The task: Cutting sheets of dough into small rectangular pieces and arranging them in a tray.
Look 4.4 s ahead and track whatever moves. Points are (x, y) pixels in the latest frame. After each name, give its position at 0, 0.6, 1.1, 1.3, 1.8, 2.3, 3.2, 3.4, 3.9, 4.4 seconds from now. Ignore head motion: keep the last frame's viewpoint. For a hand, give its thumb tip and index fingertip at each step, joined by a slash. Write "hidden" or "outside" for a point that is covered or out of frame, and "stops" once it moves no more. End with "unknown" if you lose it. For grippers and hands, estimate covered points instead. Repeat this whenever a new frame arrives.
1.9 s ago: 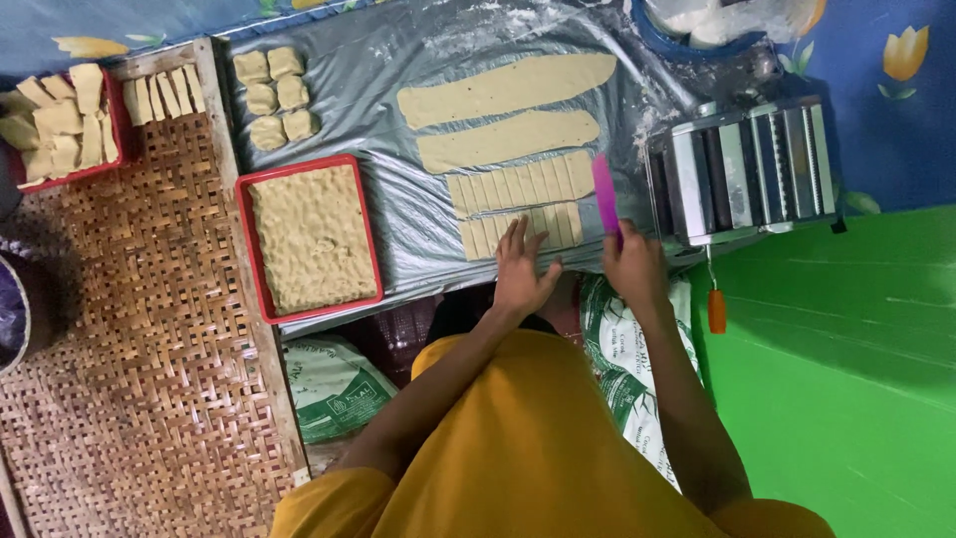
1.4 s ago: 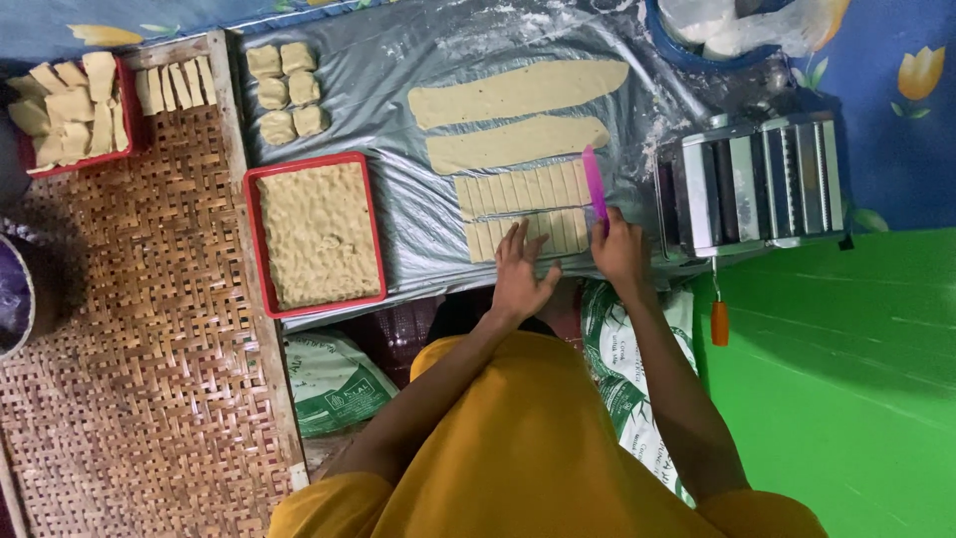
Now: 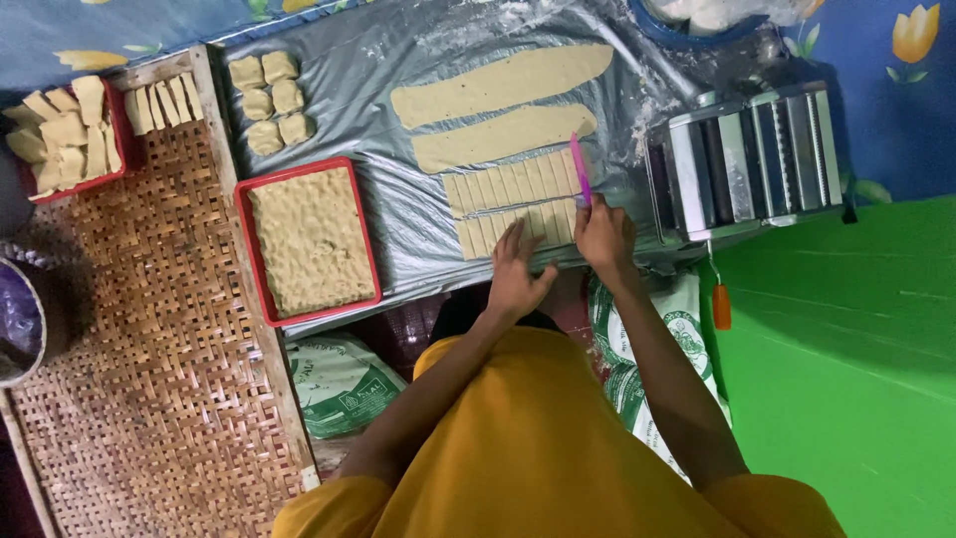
pink plastic knife: (581, 172) (584, 185) (606, 223) (616, 181) (606, 169) (596, 165) (603, 169) (603, 169) (601, 202) (572, 224)
left hand: (553, 264)/(545, 237) (552, 271)/(544, 243) (541, 270)/(537, 245) (539, 270)/(535, 245) (522, 264)/(517, 243) (529, 256)/(523, 235) (527, 255)/(521, 233) (528, 256)/(522, 234) (547, 198)/(557, 196) (550, 209)/(551, 194)
right hand: (586, 209)/(590, 203) (589, 226)/(593, 228) (611, 260)/(610, 257) (612, 225)/(616, 218) (612, 205)/(615, 205) (602, 202)/(602, 203) (604, 207)/(610, 204) (608, 206)/(614, 207) (609, 241)/(608, 228) (589, 264)/(583, 261)

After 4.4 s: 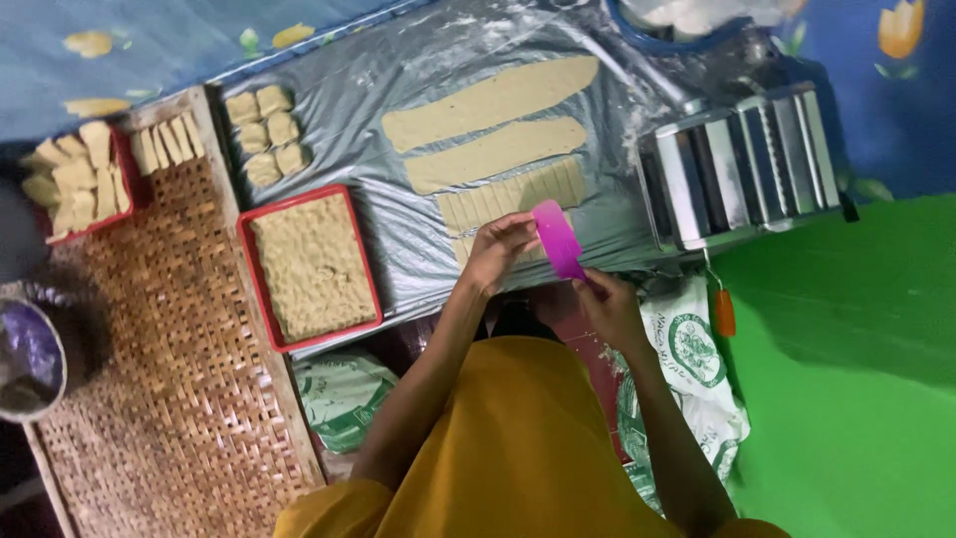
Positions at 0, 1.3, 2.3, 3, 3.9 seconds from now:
pink plastic knife: (560, 244) (419, 247) (426, 243) (436, 201) (432, 191)
left hand: (537, 230)/(538, 215) (357, 279)/(337, 270) (337, 280)/(335, 279) (345, 277)/(347, 277) (416, 270)/(413, 252)
right hand: (578, 283)/(572, 280) (436, 274)/(439, 263) (440, 276)/(440, 267) (446, 232)/(453, 230) (438, 228)/(449, 229)

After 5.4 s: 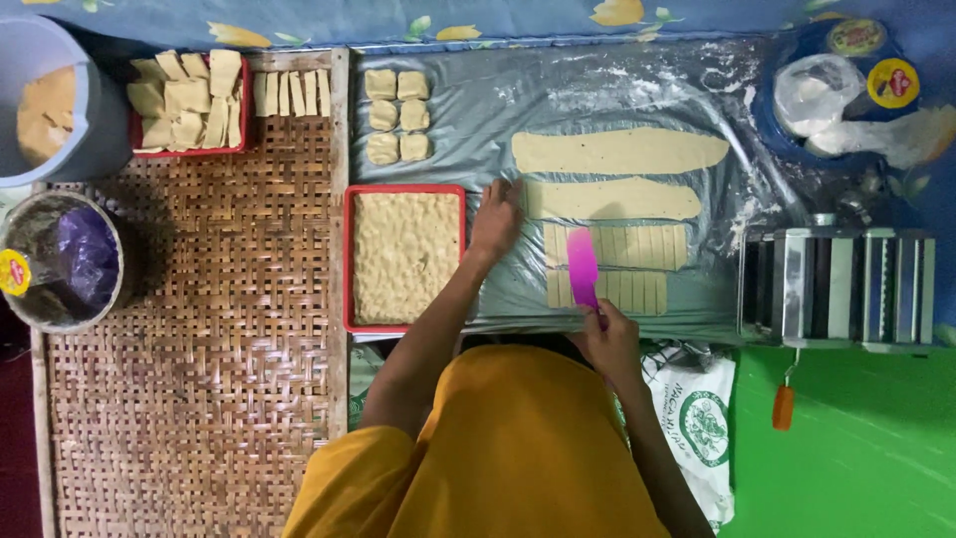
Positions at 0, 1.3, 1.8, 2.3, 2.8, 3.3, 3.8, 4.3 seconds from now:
pink plastic knife: (583, 272) (562, 226) (552, 212) (546, 213) (540, 213) stops
left hand: (515, 212)/(519, 182) (435, 257)/(432, 256) (418, 275)/(416, 266) (425, 278)/(412, 261) (515, 240)/(519, 227) (519, 239)/(518, 206) stops
right hand: (592, 310)/(589, 305) (583, 259)/(581, 260) (562, 250)/(560, 251) (548, 249)/(543, 252) (537, 250)/(544, 256) stops

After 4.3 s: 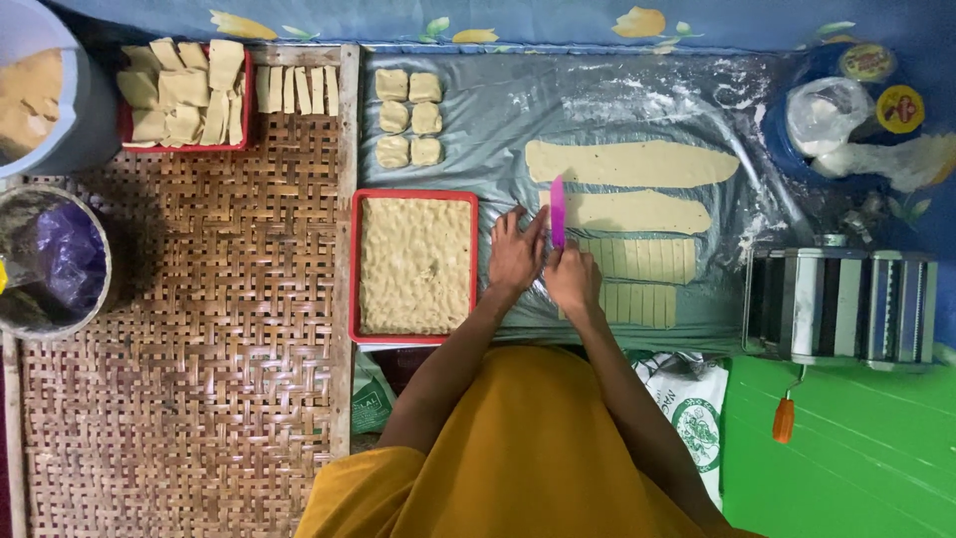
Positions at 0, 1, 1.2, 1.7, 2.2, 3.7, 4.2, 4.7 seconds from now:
pink plastic knife: (557, 214) (557, 213) (557, 213) (557, 240) (559, 261) (564, 217) (566, 242) (568, 245)
left hand: (541, 235)/(547, 210) (539, 241)/(540, 208) (539, 242)/(540, 207) (538, 239)/(541, 208) (539, 239)/(541, 209) (558, 245)/(556, 210) stops
right hand: (555, 252)/(558, 258) (542, 260)/(550, 266) (544, 258)/(551, 266) (550, 280)/(553, 282) (555, 294)/(557, 309) (555, 248)/(562, 265) (555, 279)/(560, 293) (558, 284)/(560, 300)

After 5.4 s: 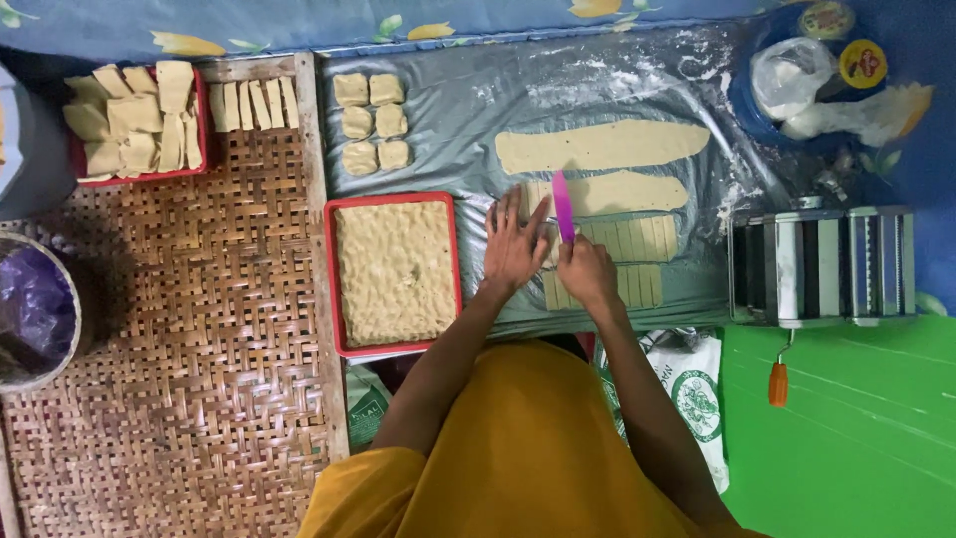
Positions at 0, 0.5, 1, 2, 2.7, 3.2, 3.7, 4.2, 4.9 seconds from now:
pink plastic knife: (563, 209) (561, 208) (560, 206) (561, 244) (572, 210) (570, 209) (569, 208) (568, 205) (575, 246)
left hand: (545, 235)/(548, 199) (551, 236)/(547, 205) (552, 236)/(546, 205) (551, 237)/(547, 205) (559, 250)/(555, 210) stops
right hand: (561, 245)/(567, 257) (564, 240)/(569, 253) (556, 242)/(563, 254) (560, 280)/(566, 290) (574, 240)/(580, 257) (575, 242)/(579, 254) (567, 244)/(575, 254) (555, 246)/(566, 258) (570, 283)/(579, 296)

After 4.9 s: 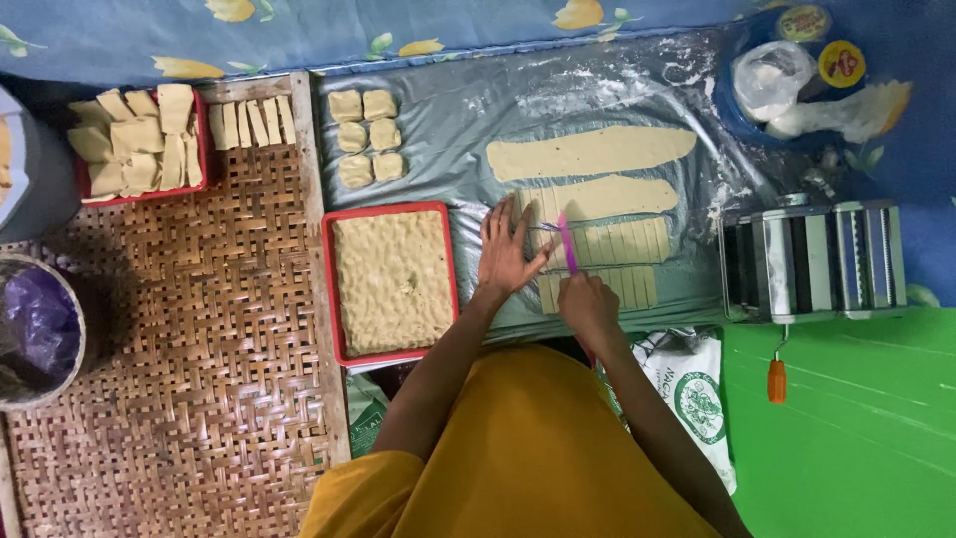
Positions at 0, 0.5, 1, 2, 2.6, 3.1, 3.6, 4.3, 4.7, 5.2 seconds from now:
pink plastic knife: (568, 245) (571, 201) (576, 210) (575, 209) (574, 208) (575, 213) (582, 242) (577, 220) (580, 247) (598, 229)
right hand: (564, 282)/(574, 296) (567, 241)/(571, 258) (582, 240)/(584, 254) (580, 241)/(584, 255) (579, 239)/(583, 252) (576, 248)/(583, 260) (583, 274)/(590, 288) (576, 256)/(583, 269) (583, 280)/(591, 297) (603, 263)/(605, 275)

